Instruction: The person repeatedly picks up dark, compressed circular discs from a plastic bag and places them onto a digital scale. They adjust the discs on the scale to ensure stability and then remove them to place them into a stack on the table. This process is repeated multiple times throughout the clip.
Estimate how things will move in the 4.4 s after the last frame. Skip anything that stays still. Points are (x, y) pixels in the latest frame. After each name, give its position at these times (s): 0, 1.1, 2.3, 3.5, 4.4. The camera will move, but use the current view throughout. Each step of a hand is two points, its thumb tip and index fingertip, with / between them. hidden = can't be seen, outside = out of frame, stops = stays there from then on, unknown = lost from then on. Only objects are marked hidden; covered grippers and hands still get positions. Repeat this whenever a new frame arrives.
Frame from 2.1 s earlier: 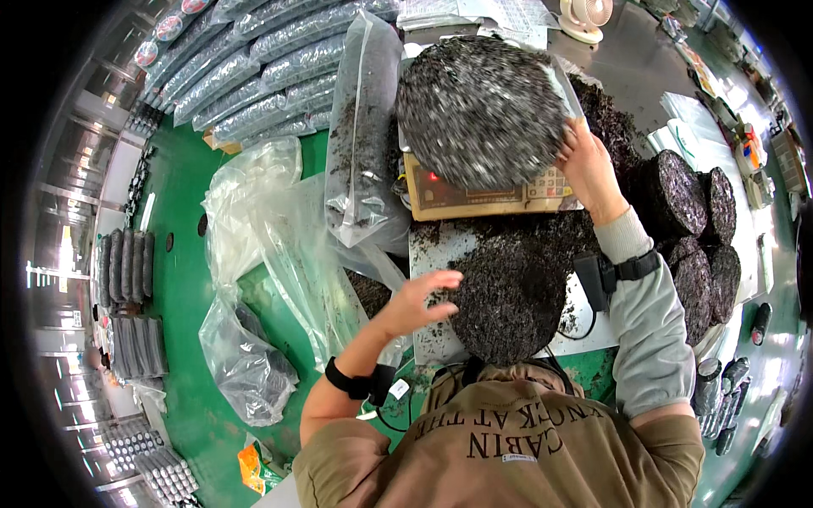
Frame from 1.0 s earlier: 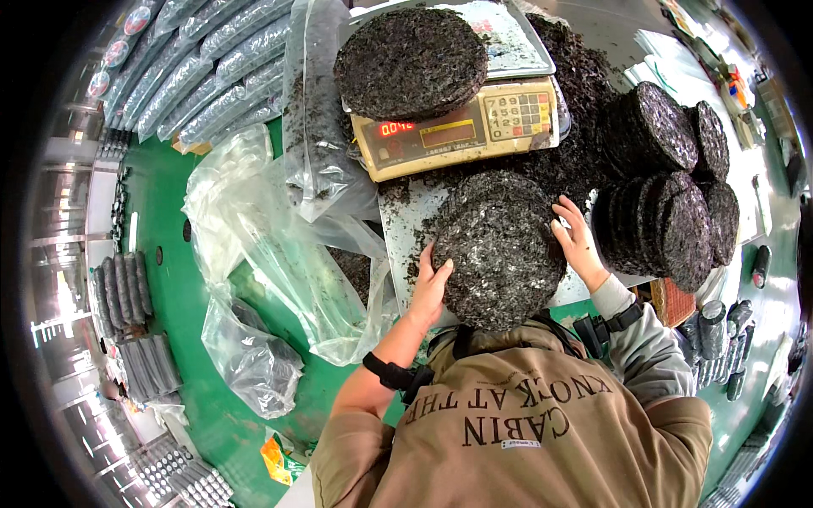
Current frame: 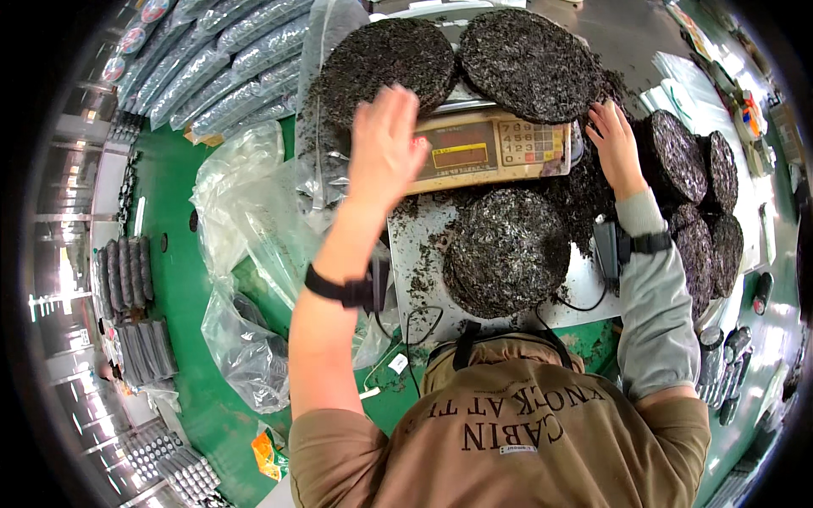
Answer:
dark seaweed disc: (386, 71) (365, 64) hidden hidden hidden
dark seaweed disc: (511, 248) (464, 106) (396, 60) stops
dark seaweed disc: hidden (510, 252) (518, 250) (543, 55) (543, 55)
dark seaweed disc: hidden hidden hidden (514, 250) (492, 185)
left hand: (421, 140)/(415, 93) (403, 155)/(348, 132) (467, 244)/(456, 227) (501, 304)/(516, 270) (430, 213)/(398, 178)
right hand: (609, 104)/(602, 100) (584, 222)/(578, 203) (564, 249)/(558, 237) (586, 201)/(593, 180) (613, 165)/(600, 154)

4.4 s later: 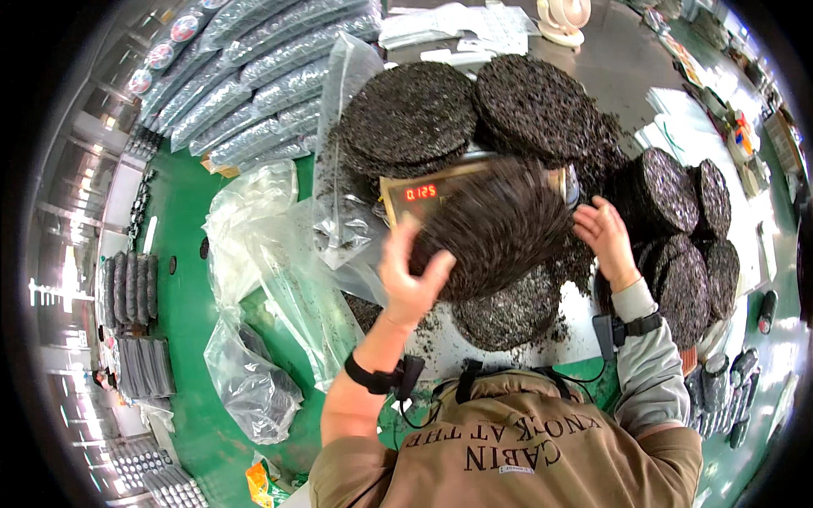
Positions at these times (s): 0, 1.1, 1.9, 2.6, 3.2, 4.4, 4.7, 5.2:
dark seaweed disc: (493, 229) (409, 107) (409, 107) (409, 107) (409, 107) (409, 107) (409, 107) hidden
dark seaweed disc: (506, 309) (506, 309) (526, 252) (550, 106) (557, 114) stops
dark seaweed disc: hidden hidden (501, 300) (501, 300) (501, 300) (501, 300) (509, 288) (421, 133)
left hand: (439, 253)/(412, 221) (401, 208)/(407, 195) (476, 259)/(478, 241) (499, 348)/(519, 316) (364, 133)/(358, 129) (488, 340)/(507, 311) (479, 326)/(492, 299) (367, 163)/(333, 141)
right hand: (605, 205)/(594, 197) (600, 178)/(600, 167) (573, 264)/(575, 238) (624, 123)/(622, 114) (558, 284)/(553, 267) (560, 297)/(561, 285) (566, 276)/(546, 283) (572, 273)/(565, 265)

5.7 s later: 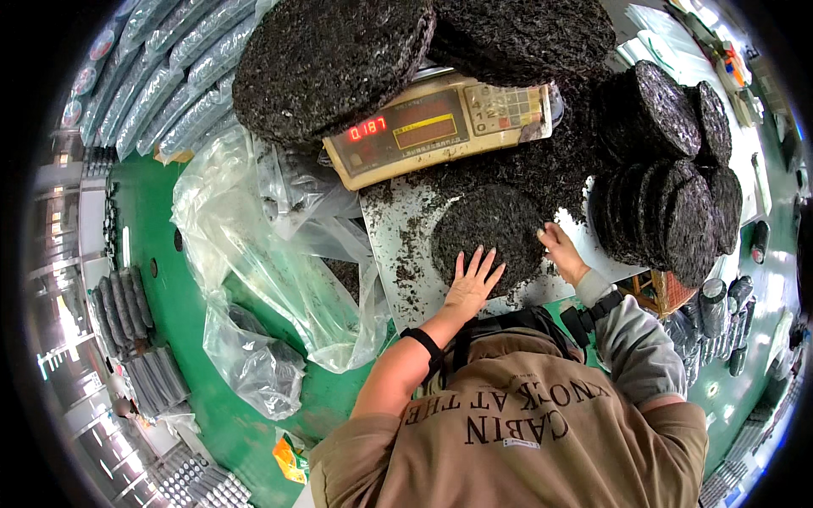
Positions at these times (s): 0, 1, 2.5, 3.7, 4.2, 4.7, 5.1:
dark seaweed disc: (489, 239) (521, 221) outside stops
dark seaweed disc: hidden hidden (517, 183) (342, 22) stops
clear plastic bag of discs: (305, 273) (305, 273) (305, 273) (305, 273) (307, 256) (327, 248) (328, 247)
left hand: (485, 297)/(501, 263) (462, 231)/(449, 210) (469, 208)/(427, 165) (172, 199)/(159, 188) (391, 318)/(389, 301) (336, 317)/(340, 313) (332, 279)/(330, 273)
right hand: (540, 229)/(544, 223) (578, 217)/(574, 192) (600, 173)/(590, 138) (577, 185)/(539, 179) (391, 271)/(382, 265) (382, 289)/(381, 270) (388, 284)/(385, 266)

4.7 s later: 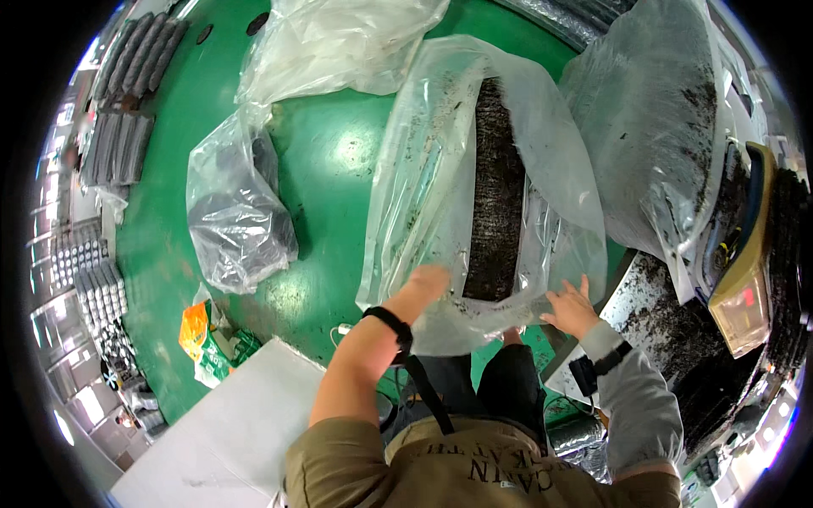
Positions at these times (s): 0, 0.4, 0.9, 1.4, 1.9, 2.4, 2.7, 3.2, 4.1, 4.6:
clear plastic bag of discs: (480, 197) (482, 197) (469, 193) (411, 168) stops
tall stack of seaweed discs: (493, 241) (493, 241) (486, 240) (497, 239) (505, 246) (506, 249) (510, 254) (584, 364) (698, 395) (703, 407)
left hand: (440, 284)/(442, 279) (450, 228)/(447, 217) (445, 168)/(447, 172) (447, 174)/(456, 179) (448, 238)/(450, 245) (439, 238)/(449, 248) (418, 233)/(433, 240) (398, 330)/(420, 308) (677, 320)/(688, 301) (711, 393)/(717, 391)
right hand: (544, 319)/(550, 295) (563, 326)/(569, 303) (583, 322)/(582, 317) (561, 289)/(572, 240) (541, 282)/(537, 241) (559, 295)/(553, 247) (585, 316)/(586, 266) (644, 398)/(684, 363) (678, 454)/(715, 443) (674, 452)/(711, 442)

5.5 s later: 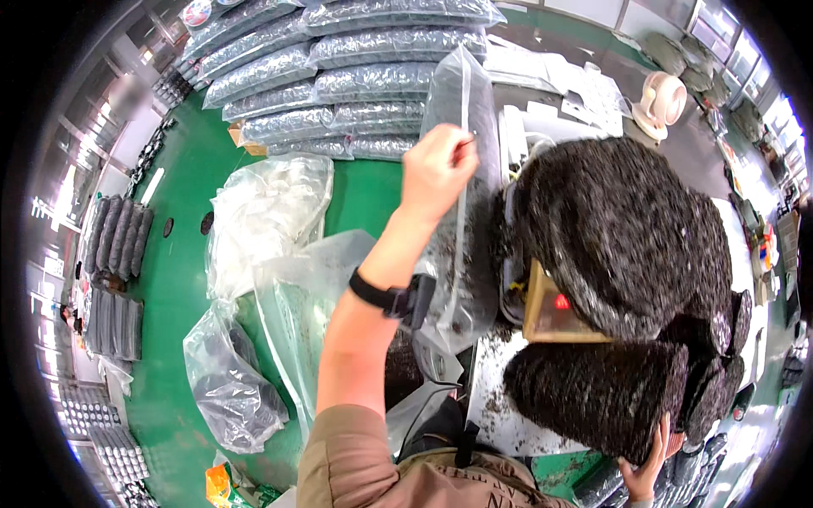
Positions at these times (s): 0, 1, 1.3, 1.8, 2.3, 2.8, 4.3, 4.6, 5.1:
tall stack of seaweed discs: (597, 396) (613, 401) (604, 401) stops
dark seaweed disc: hidden (626, 406) (619, 402) (634, 406) (695, 292) (709, 256) (717, 255) (712, 240) (709, 244)
dark seaweed disc: hidden hidden hidden hidden (648, 446) (632, 418) (646, 199) (593, 171) (635, 214)
left hand: (470, 147)/(469, 143) (579, 465)/(621, 424) (573, 460)/(616, 421) (612, 450)/(635, 437) (653, 420)/(663, 366) (593, 466)/(621, 434) (617, 203)/(599, 181) (550, 163)/(531, 152) (623, 416)/(640, 375)
right hand: (621, 460)/(659, 425) (614, 467)/(627, 436) (659, 416)/(675, 385) (685, 402)/(689, 370) (739, 309)/(738, 284) (733, 321)/(736, 299) (701, 323)/(734, 278) (724, 291)/(735, 266) (705, 359)/(714, 333)

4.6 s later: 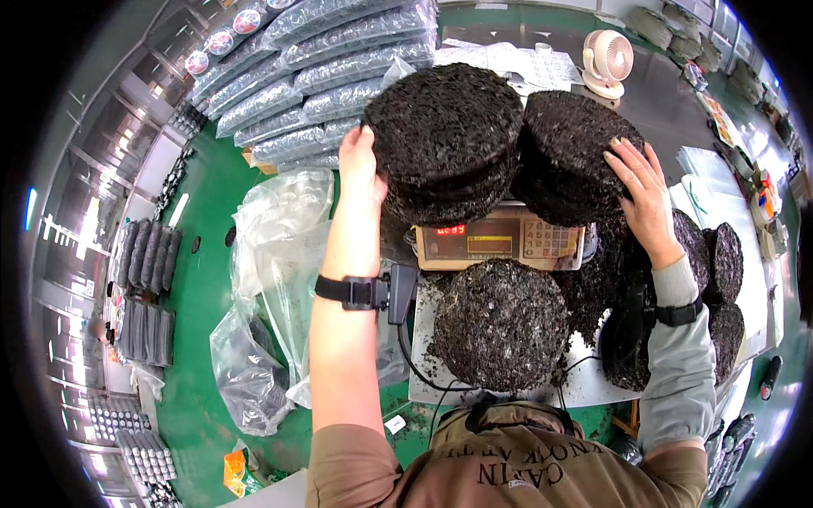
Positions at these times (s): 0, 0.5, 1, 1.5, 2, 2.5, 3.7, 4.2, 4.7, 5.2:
dark seaweed disc: (499, 325) (499, 325) (499, 325) (499, 325) (499, 325) (499, 325) (594, 265) (581, 138) (581, 138) hidden
dark seaweed disc: hidden hidden hidden hidden hidden hidden (499, 325) (499, 325) (506, 320) (486, 198)
left hand: (366, 127)/(368, 124) (467, 314)/(475, 269) (487, 391)/(511, 350) (462, 311)/(454, 305) (463, 308)/(456, 308) (462, 305)/(458, 294) (344, 73)/(333, 56) (473, 389)/(505, 352) (468, 363)/(495, 344) (421, 295)/(437, 269)
right hand: (623, 192)/(606, 154) (611, 271)/(613, 238) (562, 324)/(569, 286) (521, 396)/(505, 354) (519, 396)/(504, 354) (522, 395)/(505, 356) (645, 343)/(663, 311) (657, 161)/(668, 144) (578, 307)/(572, 295) (584, 315)/(578, 294)

